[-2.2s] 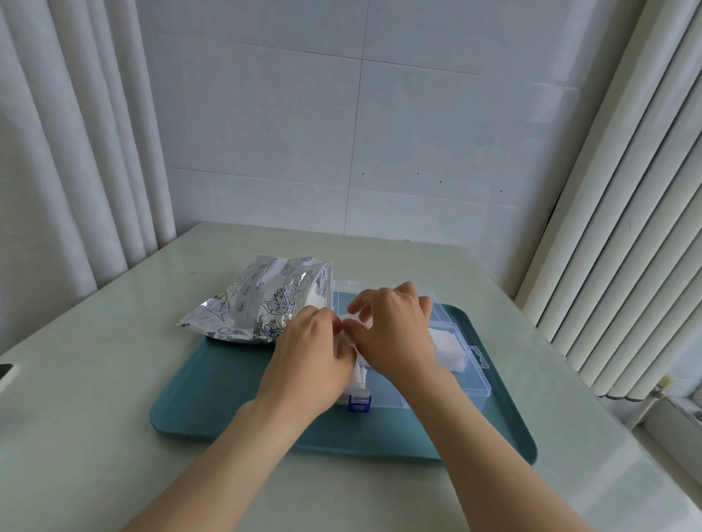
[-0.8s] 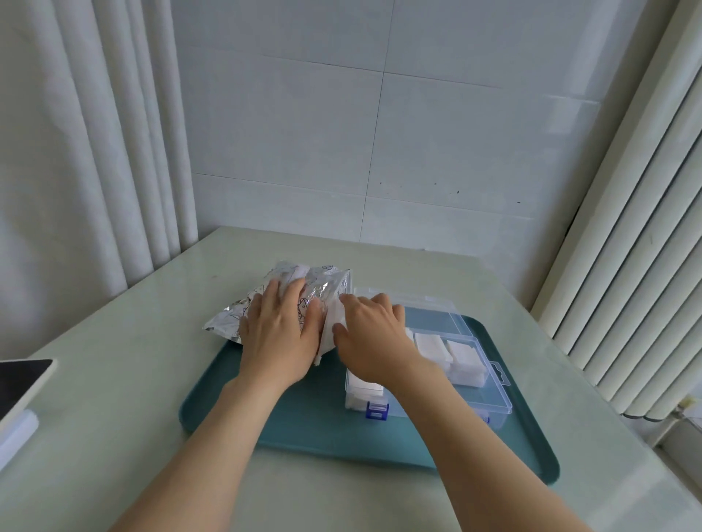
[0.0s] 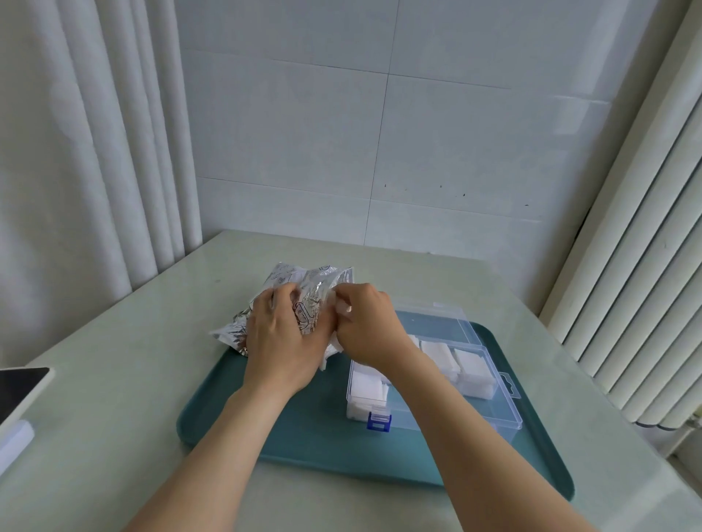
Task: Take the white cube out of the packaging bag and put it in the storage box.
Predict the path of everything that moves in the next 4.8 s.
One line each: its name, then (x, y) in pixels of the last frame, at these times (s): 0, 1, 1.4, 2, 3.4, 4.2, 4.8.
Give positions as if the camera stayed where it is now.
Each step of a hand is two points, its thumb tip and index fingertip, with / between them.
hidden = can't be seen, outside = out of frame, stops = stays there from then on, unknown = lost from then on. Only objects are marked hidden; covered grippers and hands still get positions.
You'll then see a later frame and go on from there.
small stack of white square pads: hidden (348, 290) (378, 282) (403, 326) (388, 324) (393, 324) (380, 320)
left hand: (331, 305)/(301, 290) (314, 332)/(328, 297) (338, 333)/(338, 325) (397, 322)/(399, 325) (376, 325)/(390, 319) (371, 319)/(394, 317) (357, 309)/(377, 312)
right hand: (352, 315)/(342, 321) (366, 290)/(371, 310) (392, 284)/(378, 290) (413, 321)/(405, 326) (394, 313)/(389, 337) (398, 316)/(397, 327) (400, 307)/(414, 295)

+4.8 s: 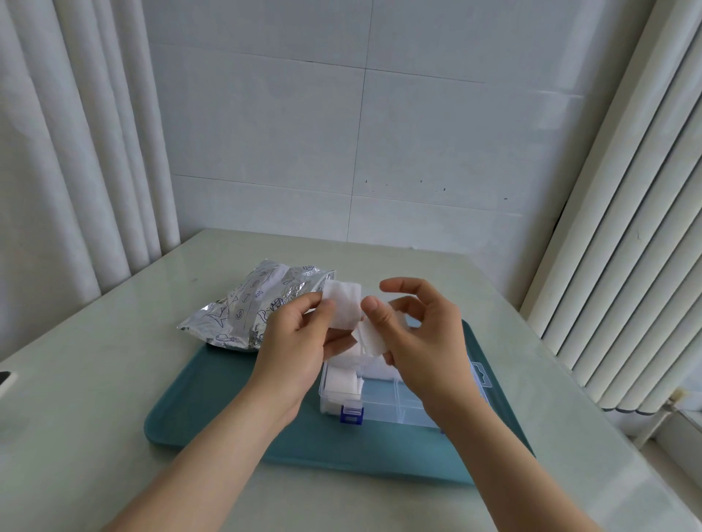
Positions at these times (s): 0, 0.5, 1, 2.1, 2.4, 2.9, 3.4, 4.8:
small stack of white square pads: (351, 314) (379, 326) (361, 314) (365, 327) (366, 327) (365, 321) (365, 329) (445, 352)
left hand: (329, 303)/(349, 306) (361, 319)/(384, 328) (344, 310)/(369, 318) (347, 320)/(367, 333) (352, 322)/(374, 331) (347, 316)/(368, 330) (354, 318)/(378, 326) (401, 389)/(408, 353)
right hand: (369, 300)/(384, 287) (363, 310)/(381, 293) (376, 304)/(381, 287) (387, 310)/(380, 304) (385, 311)/(380, 303) (385, 309)/(386, 307) (379, 316)/(383, 313) (454, 343)/(442, 340)

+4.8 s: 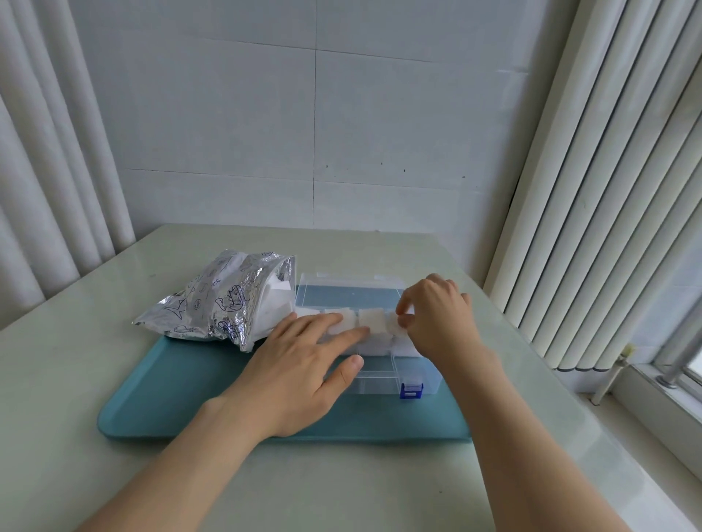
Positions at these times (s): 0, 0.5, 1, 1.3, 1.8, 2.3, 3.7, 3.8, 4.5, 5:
bunch of white square pads: hidden hidden hidden hidden hidden (268, 278) (303, 285) (300, 286) (301, 285) (315, 302)
left hand: (356, 358)/(365, 326) (285, 304)/(300, 287) (234, 288)/(234, 274) (228, 293)/(235, 277) (227, 290)/(232, 268) (231, 286)/(235, 257) (303, 285)/(289, 271) (302, 291)/(299, 281) (270, 295)/(290, 282) (295, 300)/(318, 280)
right hand: (411, 314)/(400, 312) (390, 302)/(384, 307) (282, 313)/(283, 272) (271, 325)/(278, 298) (268, 303)/(261, 300) (269, 291)/(262, 298) (319, 280)/(311, 274) (323, 284)/(307, 280) (343, 270)/(334, 269) (331, 281)/(325, 274)

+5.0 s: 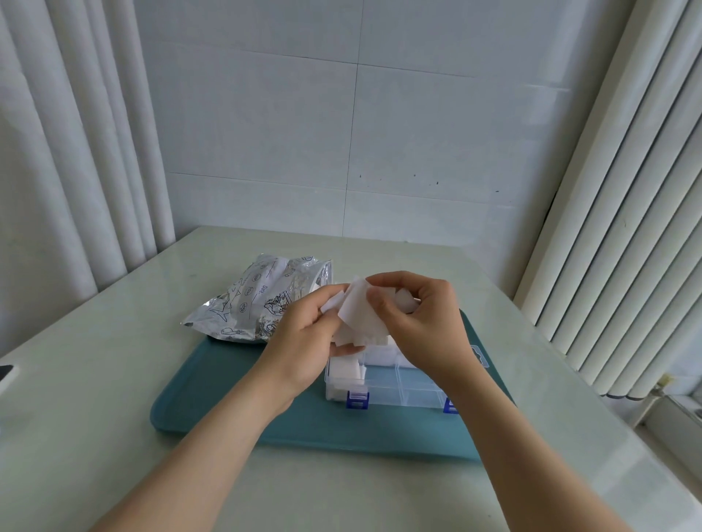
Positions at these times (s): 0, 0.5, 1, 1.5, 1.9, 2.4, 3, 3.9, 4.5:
bunch of white square pads: (360, 312) (358, 313) (353, 306) (362, 312) (350, 305) (341, 301) (346, 301) (342, 307) (317, 298)
left hand: (340, 308)/(364, 290) (350, 306)/(367, 287) (338, 301)/(357, 283) (344, 301)/(372, 290) (341, 303)/(361, 285) (329, 302)/(343, 286) (336, 302)/(358, 286) (363, 321)/(360, 290) (313, 310)/(315, 279)
right hand: (376, 291)/(371, 285) (373, 290)/(370, 281) (369, 275)/(384, 296) (364, 276)/(379, 302) (367, 276)/(376, 279) (373, 301)/(368, 297) (364, 294)/(365, 296) (370, 298)/(365, 296) (360, 340)/(356, 328)

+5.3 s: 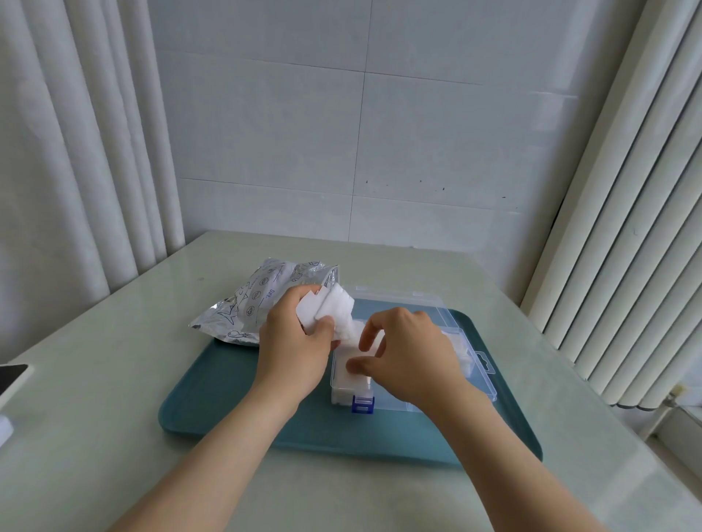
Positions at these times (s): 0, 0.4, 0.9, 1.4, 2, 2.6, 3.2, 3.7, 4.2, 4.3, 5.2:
bunch of white square pads: (327, 308) (330, 305) (351, 312) (349, 314) (355, 318) (354, 316) (364, 323) (362, 316) (353, 306) (351, 303) (360, 308)
left hand: (323, 317)/(325, 290) (326, 314)/(327, 289) (355, 330)/(353, 295) (335, 319)/(340, 291) (340, 312)/(355, 293) (325, 311)/(335, 279) (344, 314)/(363, 310) (352, 313)/(360, 310) (337, 304)/(346, 304) (330, 300)/(338, 302) (341, 298)/(358, 302)
right hand: (347, 359)/(366, 348) (362, 330)/(377, 354) (374, 293)/(378, 295) (375, 303)/(374, 308) (365, 309)/(375, 306) (380, 298)/(376, 304) (368, 306)/(364, 298) (383, 295)/(369, 286) (374, 302)/(361, 316) (378, 300)/(363, 309) (379, 292)/(372, 290)

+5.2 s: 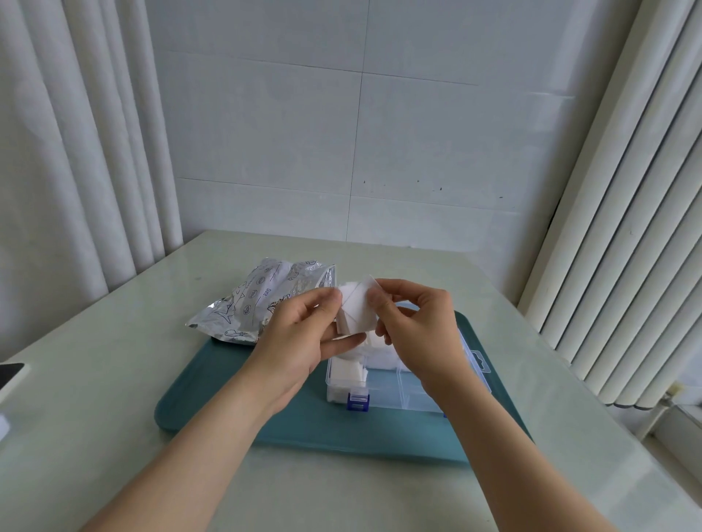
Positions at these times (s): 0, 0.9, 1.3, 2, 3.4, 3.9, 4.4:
bunch of white square pads: (355, 307) (350, 317) (354, 314) (355, 318) (351, 357) (349, 374) (344, 371)
left hand: (337, 297)/(354, 301) (332, 301)/(348, 305) (341, 299)/(354, 302) (341, 306)/(366, 319) (331, 309)/(330, 341) (330, 350)/(349, 354) (288, 305)/(298, 307)
right hand: (374, 291)/(368, 289) (369, 298)/(370, 291) (365, 296)/(370, 275) (375, 299)/(369, 273) (356, 347)/(354, 334) (340, 356)/(352, 359) (352, 329)/(372, 357)

